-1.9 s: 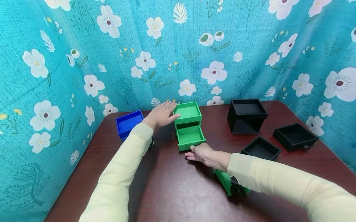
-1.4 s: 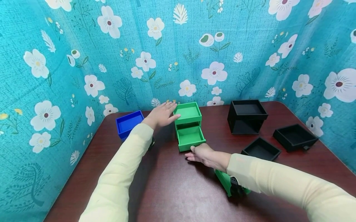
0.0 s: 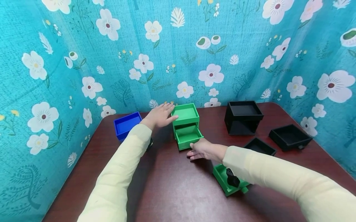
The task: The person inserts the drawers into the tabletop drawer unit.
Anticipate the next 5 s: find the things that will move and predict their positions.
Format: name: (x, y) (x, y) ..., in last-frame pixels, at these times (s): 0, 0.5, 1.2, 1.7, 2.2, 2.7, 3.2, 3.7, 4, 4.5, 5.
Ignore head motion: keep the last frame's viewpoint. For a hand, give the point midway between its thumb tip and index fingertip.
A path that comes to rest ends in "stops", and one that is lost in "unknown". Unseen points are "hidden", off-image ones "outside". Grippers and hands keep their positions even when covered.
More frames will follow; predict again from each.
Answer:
green drawer with knob: (189, 136) (186, 131) (185, 127) stops
right hand: (194, 147) (190, 142) (191, 136) (192, 135) (196, 138) (201, 145) (208, 151) (230, 161) (247, 171) (258, 186) (256, 190)

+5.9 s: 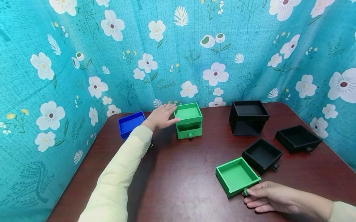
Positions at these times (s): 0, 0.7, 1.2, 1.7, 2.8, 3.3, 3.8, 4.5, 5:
green drawer with knob: (238, 177) (232, 174) (219, 161) (209, 145) (194, 135) (191, 134) (190, 134) (189, 132) (189, 129)
right hand: (250, 194) (244, 190) (229, 176) (217, 161) (200, 147) (196, 146) (195, 145) (193, 141) (192, 138)

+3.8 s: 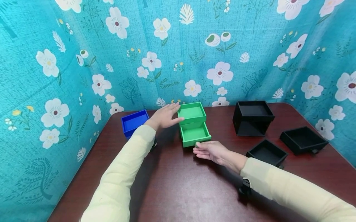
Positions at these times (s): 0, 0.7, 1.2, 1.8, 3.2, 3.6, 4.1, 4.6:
green drawer with knob: (195, 134) (194, 131) (195, 129) (194, 127) (195, 125) stops
right hand: (199, 145) (197, 141) (196, 138) (195, 132) (195, 129) (198, 132) (218, 128) (250, 130)

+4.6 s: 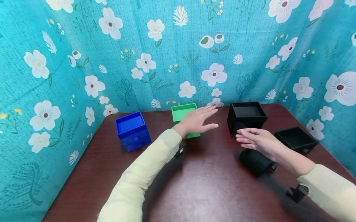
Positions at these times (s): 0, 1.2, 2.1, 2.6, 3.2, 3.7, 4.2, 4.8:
black drawer with knob: (259, 160) (259, 160) (258, 156) (259, 157) (258, 155) (256, 146) (253, 141) (252, 139)
left hand: (221, 117) (243, 113) (242, 113) stops
right hand: (244, 131) (283, 166) (276, 169) (275, 168) (272, 167) (263, 157) (258, 152) (254, 150)

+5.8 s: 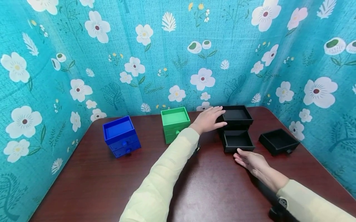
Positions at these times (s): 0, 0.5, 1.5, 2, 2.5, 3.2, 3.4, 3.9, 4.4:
right hand: (240, 150) (241, 150) (242, 148) (240, 148) (241, 147) (243, 144) (244, 144) (242, 142) (239, 139)

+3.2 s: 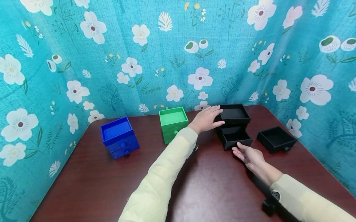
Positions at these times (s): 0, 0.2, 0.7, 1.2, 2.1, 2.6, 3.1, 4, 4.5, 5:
black drawer with knob: (235, 137) (235, 137) (233, 135) (233, 133) (232, 131) stops
right hand: (241, 143) (241, 143) (240, 141) (237, 137) (237, 135) (245, 139) (268, 148) unknown

